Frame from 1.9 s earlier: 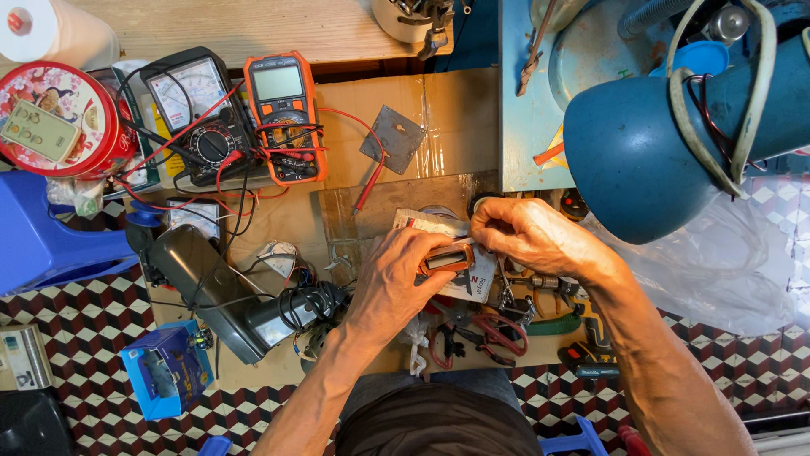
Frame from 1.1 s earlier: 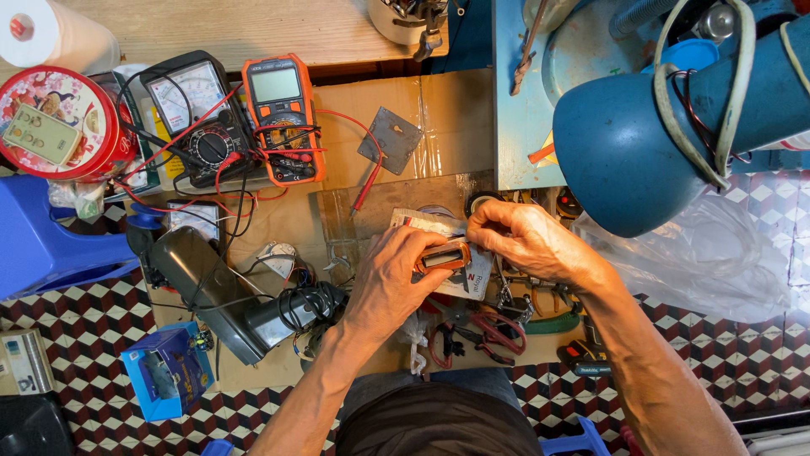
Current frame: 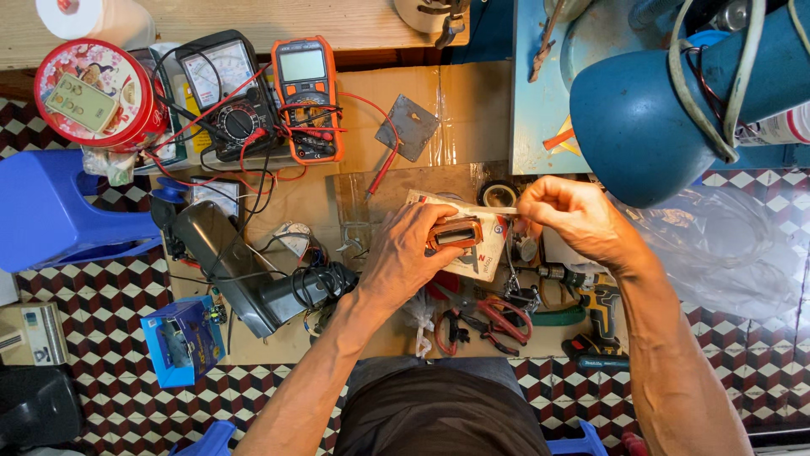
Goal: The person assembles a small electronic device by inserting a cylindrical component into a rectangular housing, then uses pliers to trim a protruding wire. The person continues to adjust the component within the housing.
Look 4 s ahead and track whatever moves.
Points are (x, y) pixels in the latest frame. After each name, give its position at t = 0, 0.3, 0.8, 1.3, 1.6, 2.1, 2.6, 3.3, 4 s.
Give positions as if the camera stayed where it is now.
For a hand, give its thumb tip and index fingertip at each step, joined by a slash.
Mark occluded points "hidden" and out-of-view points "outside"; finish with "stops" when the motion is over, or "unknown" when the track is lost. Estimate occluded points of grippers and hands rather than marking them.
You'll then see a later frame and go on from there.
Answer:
thin white strip: (495, 210) (501, 225) (496, 226) (491, 226) (493, 224) (479, 226) (479, 225) (477, 222) (483, 219)
left hand: (460, 250)/(449, 211) (457, 251)/(451, 220) (456, 252)/(451, 223) (455, 253)/(459, 220) (456, 254)/(462, 222) (456, 254)/(462, 224) (458, 255)/(465, 224) (458, 255)/(463, 225) (458, 251)/(458, 219)
right hand: (526, 206)/(521, 213) (532, 222)/(528, 228) (524, 223)/(519, 226) (508, 224)/(511, 233) (514, 212)/(506, 220) (493, 222)/(488, 233) (492, 220)/(488, 229) (490, 221)/(484, 231) (503, 213)/(494, 219)

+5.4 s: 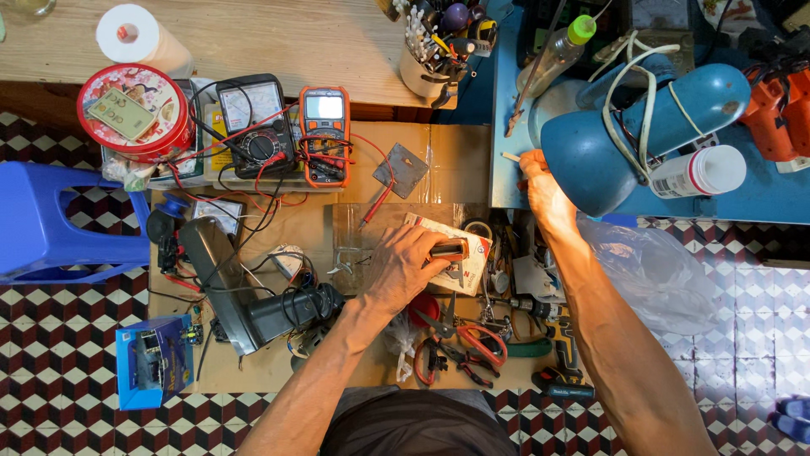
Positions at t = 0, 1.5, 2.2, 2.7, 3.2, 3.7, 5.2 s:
thin white strip: (514, 158) hidden (508, 179) (506, 184) (470, 256) (513, 261) (504, 258)
left hand: (449, 264)/(443, 242) (420, 237)/(426, 230) (429, 219)/(440, 216) (412, 240)/(420, 228) (443, 251)/(452, 243) (442, 274)/(442, 238) (434, 272)/(442, 252)
right hand: (524, 157)/(520, 160) (536, 188)/(530, 194) (527, 185)/(521, 195) (534, 195)/(524, 201) (497, 258)/(485, 269) (537, 278)/(525, 281) (529, 275)/(516, 282)

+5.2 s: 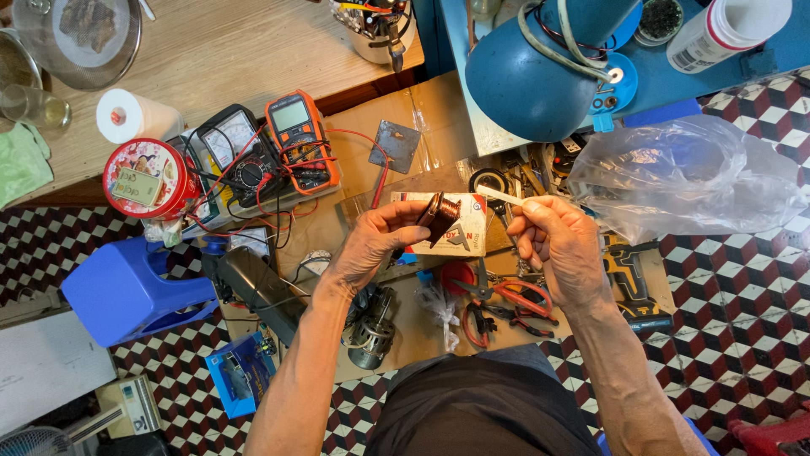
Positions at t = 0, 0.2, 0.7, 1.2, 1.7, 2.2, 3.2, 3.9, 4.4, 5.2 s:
copper coil on rectangular bobbin: (438, 217) (434, 217) (418, 214) (410, 203) (406, 198) (405, 197) (398, 204) (372, 201) (365, 205) (363, 212)
thin white strip: (500, 195) (493, 195) (480, 191) (472, 211) (469, 205) (460, 213) (463, 195) (447, 217) (449, 219) (451, 224)
left hand: (424, 233)/(434, 210) (420, 232)/(427, 211) (406, 216)/(416, 213) (393, 206)/(405, 209) (385, 205)/(413, 210) (389, 208)/(407, 207) (381, 215)/(406, 212) (360, 224)/(391, 204) (355, 230)/(380, 205) (358, 241)/(381, 210)
right hand: (534, 205)/(522, 217) (525, 202)/(512, 210) (511, 198)/(500, 208) (496, 214)/(485, 222) (500, 216)/(489, 220) (491, 228)/(480, 234) (495, 209)/(483, 213) (476, 233)/(469, 233) (479, 236)/(472, 235) (478, 240)/(473, 238)

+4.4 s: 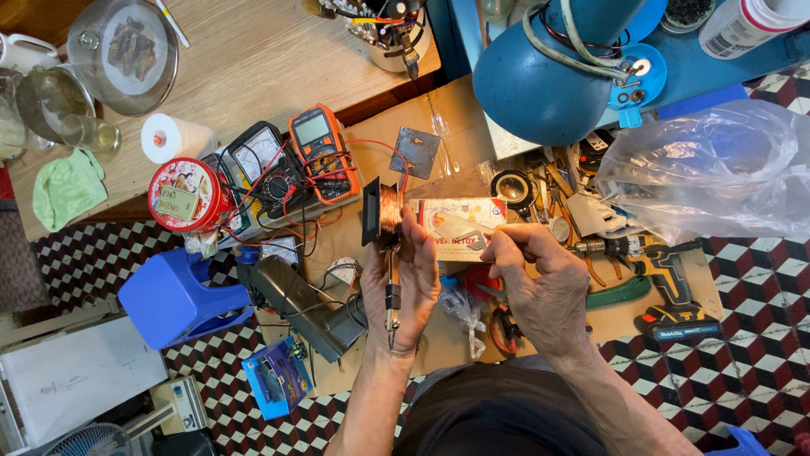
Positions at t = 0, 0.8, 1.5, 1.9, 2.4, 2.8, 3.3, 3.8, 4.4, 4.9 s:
copper coil on rectangular bobbin: (382, 214) (380, 221) (411, 222) (439, 215) (435, 220) stops
thin white strip: (468, 224) (470, 229) (527, 202) (512, 205) (503, 211) (481, 272) (454, 295) (453, 290) (575, 297) (492, 237)
red-handled scissors: (497, 295) (497, 295) (497, 295) (497, 295) (497, 295) (497, 295) (497, 295) (512, 306) (559, 339) (563, 383)
left hand: (375, 238)/(398, 213) (377, 250)/(399, 218) (410, 232)/(413, 226) (448, 222)/(433, 209) (453, 233)/(424, 208) (484, 282)/(493, 278) (458, 296)/(467, 297) (452, 295)/(464, 294) (553, 297)/(566, 293) (480, 259)/(484, 251)
right hand: (499, 241)/(493, 241) (499, 246)/(495, 243) (560, 219)/(549, 221) (545, 217)/(531, 221) (541, 226)/(522, 224) (518, 295)/(502, 294) (538, 338)/(544, 325) (544, 291)/(542, 282) (600, 307)/(601, 277) (558, 326)/(557, 316)

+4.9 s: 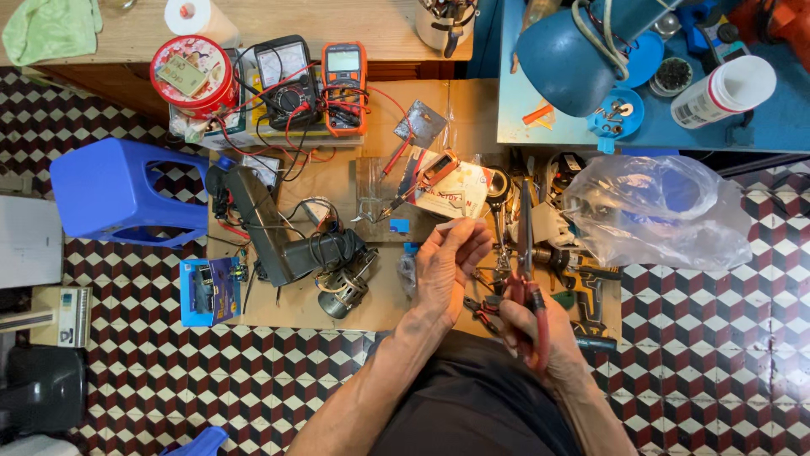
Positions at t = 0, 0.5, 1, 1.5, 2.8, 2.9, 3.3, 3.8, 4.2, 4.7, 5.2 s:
thin white strip: (478, 214) (470, 200) (503, 176) (521, 167) (519, 175) (519, 175) (517, 176) (518, 178) (523, 186) stops
red-handled scissors: (528, 285) (513, 276) (530, 268) (540, 260) stops
left hand: (463, 228)/(467, 225) (463, 214)/(464, 208) (498, 193)/(502, 191) (511, 184)/(512, 187) (510, 190)/(515, 192) (511, 190)/(516, 192) (511, 190)/(516, 195) (510, 188)/(513, 196) (516, 195)/(518, 203) (515, 194)/(519, 203) (507, 188)/(510, 199)
right hand: (506, 303)/(505, 299) (501, 286)/(492, 294) (518, 280)/(505, 289) (529, 273)/(514, 283) (525, 274)/(526, 295) (526, 275)/(526, 298) (525, 278)/(524, 298) (527, 280)/(528, 304) (530, 275)/(521, 295) (528, 278)/(523, 300) (525, 279)/(523, 301)

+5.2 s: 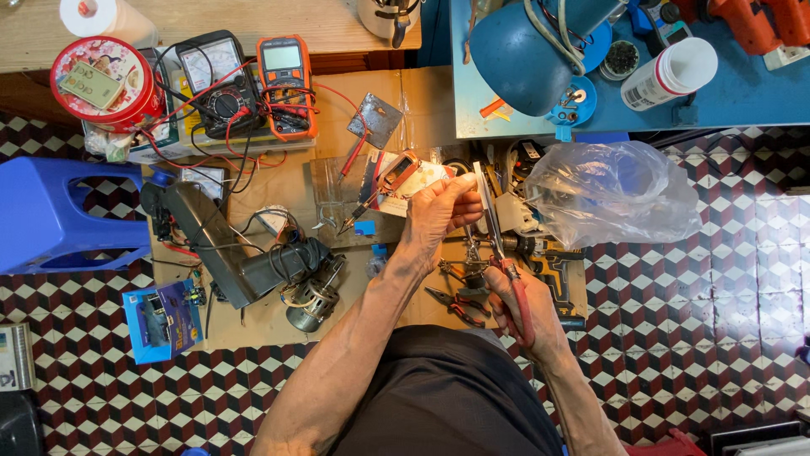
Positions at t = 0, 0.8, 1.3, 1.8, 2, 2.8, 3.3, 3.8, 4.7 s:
thin white strip: (480, 180) (482, 187) (481, 189) (482, 192) (481, 193) (483, 199) (483, 200) (476, 205) (393, 201)
red-handled scissors: (505, 262) (506, 264) (505, 265) (506, 263) (506, 265) (506, 267) (505, 267) (483, 276) (445, 272)
left hand: (466, 181)/(471, 190) (474, 187)/(478, 196) (473, 186)/(475, 195) (472, 185)/(475, 195) (472, 185)/(475, 195) (473, 191)/(476, 200) (471, 193)/(475, 203) (458, 187)/(466, 193) (367, 189)/(370, 188)
right hand: (492, 272)/(492, 293) (495, 271)/(493, 292) (493, 274)/(492, 294) (495, 271)/(490, 291) (492, 271)/(493, 293) (494, 272)/(489, 290) (493, 274)/(493, 295) (468, 276)/(486, 287) (444, 279)/(455, 274)

